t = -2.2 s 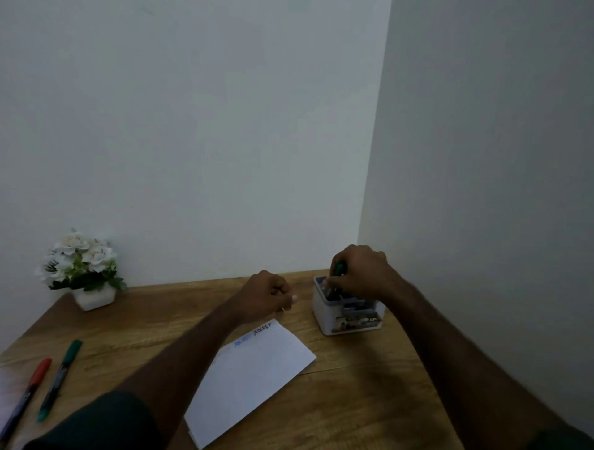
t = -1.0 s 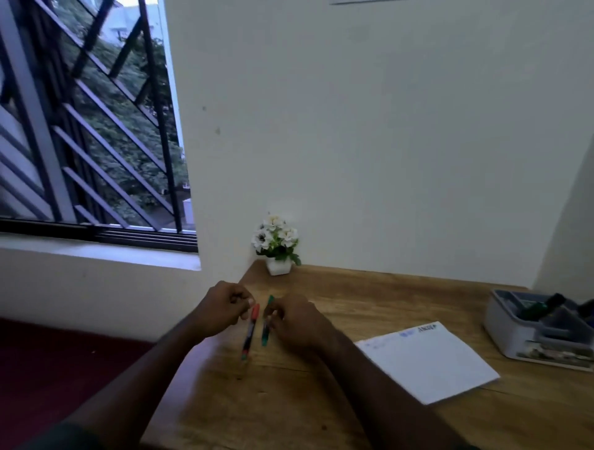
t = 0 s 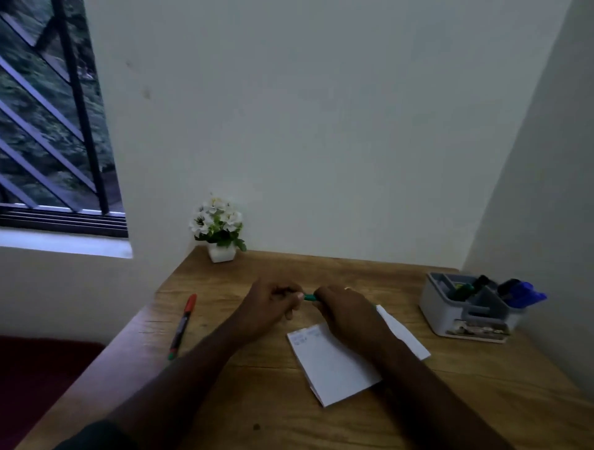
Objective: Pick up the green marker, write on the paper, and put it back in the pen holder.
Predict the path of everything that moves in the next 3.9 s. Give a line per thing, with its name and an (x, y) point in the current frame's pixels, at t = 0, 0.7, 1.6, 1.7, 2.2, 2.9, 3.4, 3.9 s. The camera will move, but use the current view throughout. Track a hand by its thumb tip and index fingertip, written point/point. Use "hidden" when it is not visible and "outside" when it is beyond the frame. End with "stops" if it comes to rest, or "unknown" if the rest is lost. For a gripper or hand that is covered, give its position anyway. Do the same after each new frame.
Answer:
slim green marker: (332, 300) (346, 303) (370, 315) (369, 315) (367, 317) (368, 315) stops
green marker cap: (309, 298) (320, 300) (314, 313) stops
left hand: (300, 294)/(305, 297) (314, 296)/(315, 299) (326, 327)/(324, 301) stops
right hand: (314, 299)/(316, 302) (361, 290)/(348, 281) (342, 324)/(351, 333) (341, 323)/(350, 332) (340, 325)/(350, 335) (342, 322)/(351, 332) stops

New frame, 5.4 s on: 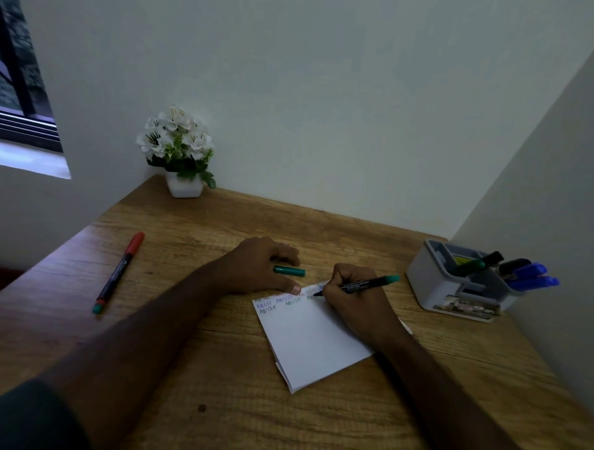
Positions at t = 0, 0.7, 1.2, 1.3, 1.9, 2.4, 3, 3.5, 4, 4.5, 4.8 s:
slim green marker: (359, 285) (360, 284) (363, 284) (364, 284) (363, 282) (363, 281) (363, 281) (364, 280) (388, 273) (383, 274) (371, 274)
green marker cap: (290, 271) (289, 271) (289, 271) (289, 271) (289, 271) (289, 270) (290, 271) (290, 270) (295, 271) (309, 254) (316, 262)
left hand: (301, 289)/(302, 259) (300, 289)/(302, 257) (301, 289)/(302, 258) (301, 289)/(302, 258) (301, 289)/(303, 258) (300, 290)/(302, 258) (301, 289)/(302, 259) (301, 289)/(302, 258) (292, 277)/(299, 264) (304, 254)/(311, 254) (313, 259)/(318, 265)
right hand: (327, 287)/(336, 300) (327, 286)/(341, 297) (328, 285)/(345, 296) (330, 285)/(347, 295) (330, 283)/(343, 295) (332, 281)/(346, 291) (330, 283)/(346, 293) (330, 281)/(346, 292) (351, 264)/(354, 271) (355, 264)/(356, 272) (349, 267)/(347, 271)

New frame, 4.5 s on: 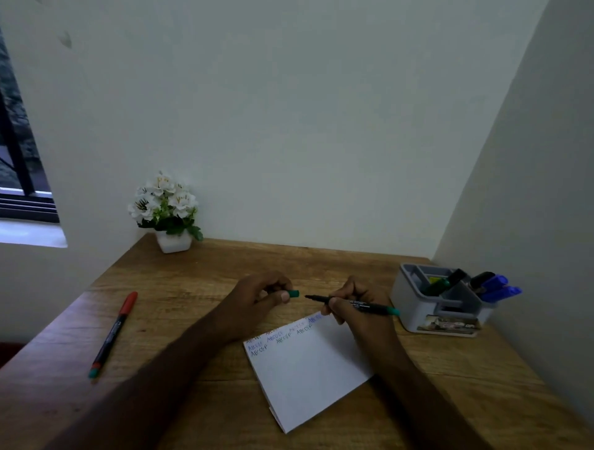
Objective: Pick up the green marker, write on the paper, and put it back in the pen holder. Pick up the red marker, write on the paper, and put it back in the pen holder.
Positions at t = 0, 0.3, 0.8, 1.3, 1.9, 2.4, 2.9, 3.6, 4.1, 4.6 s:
slim green marker: (355, 304) (345, 306) (338, 307) (338, 297) (383, 251) (451, 262) (446, 267) (439, 275) stops
red marker: (113, 334) (113, 334) (113, 334) (113, 334) (113, 334) (113, 334) (113, 334) (107, 336) (192, 292) (319, 291)
green marker cap: (291, 293) (298, 300) (304, 309) (311, 300) hidden hidden hidden hidden hidden hidden
red marker cap: (129, 302) (129, 302) (129, 302) (129, 302) (129, 302) (129, 302) (129, 302) (128, 304) (185, 283) (305, 286)
left hand: (286, 293)/(293, 293) (294, 298)/(300, 302) (302, 304)/(303, 313) (304, 297)/(306, 304) (342, 279)/(340, 292) (388, 277)/(382, 287) (353, 278)/(345, 290) (82, 307)/(98, 310) (148, 288)/(151, 277) (304, 294)/(312, 289)
right hand: (332, 298)/(331, 306) (326, 301)/(324, 306) (312, 305)/(320, 313) (306, 310)/(312, 302) (383, 256)/(383, 246) (431, 268)/(443, 261) (404, 234)/(407, 244) (89, 326)/(126, 319) (197, 297)/(194, 287) (314, 296)/(313, 295)

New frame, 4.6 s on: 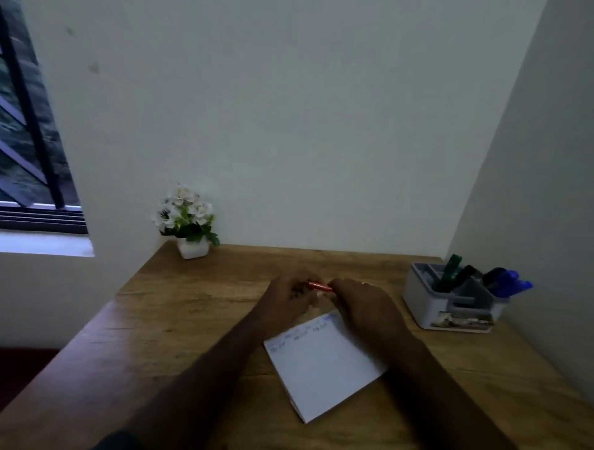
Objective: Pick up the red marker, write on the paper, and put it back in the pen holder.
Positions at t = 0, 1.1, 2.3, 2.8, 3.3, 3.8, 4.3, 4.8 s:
red marker: (332, 290) (361, 311) (367, 312) stops
red marker cap: (318, 287) (301, 309) stops
left hand: (319, 293)/(326, 288) (317, 325)/(312, 300) stops
right hand: (328, 295)/(327, 294) (338, 300)/(339, 311) (340, 316)/(354, 324) (341, 315)/(356, 324) stops

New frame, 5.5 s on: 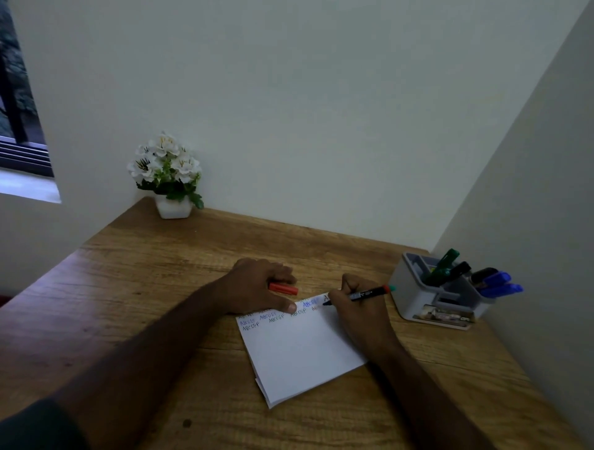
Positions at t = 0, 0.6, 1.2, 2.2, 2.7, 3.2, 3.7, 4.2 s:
red marker: (360, 295) (360, 295) (361, 294) (365, 292) (377, 285) (377, 286) (356, 288) (355, 287)
red marker cap: (283, 289) (283, 288) (284, 288) (283, 288) (285, 273) (303, 270) (319, 284) (318, 284)
left hand: (297, 306)/(298, 278) (299, 308)/(298, 279) (299, 306)/(298, 278) (299, 309)/(298, 280) (293, 276)/(293, 271) (308, 273)/(314, 267) (321, 283)/(327, 280) (322, 286)/(324, 282)
right hand: (332, 294)/(347, 305) (332, 293)/(347, 304) (333, 293)/(348, 302) (339, 290)/(350, 300) (357, 278)/(352, 283) (357, 276)/(357, 284) (332, 281)/(340, 287) (330, 284)/(341, 290)

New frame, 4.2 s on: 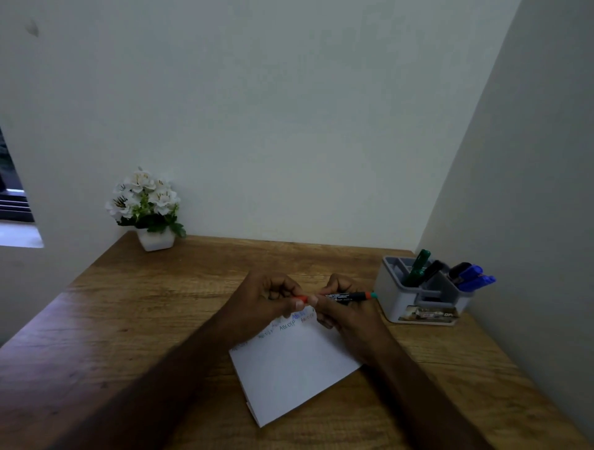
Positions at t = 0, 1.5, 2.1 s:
red marker: (334, 298) (426, 229) (410, 271)
red marker cap: (299, 300) (426, 213) (409, 267)
left hand: (304, 301)/(306, 297) (374, 285)/(372, 291) (395, 291)/(410, 281)
right hand: (310, 298)/(321, 303) (414, 231)/(419, 228) (473, 212)/(466, 225)

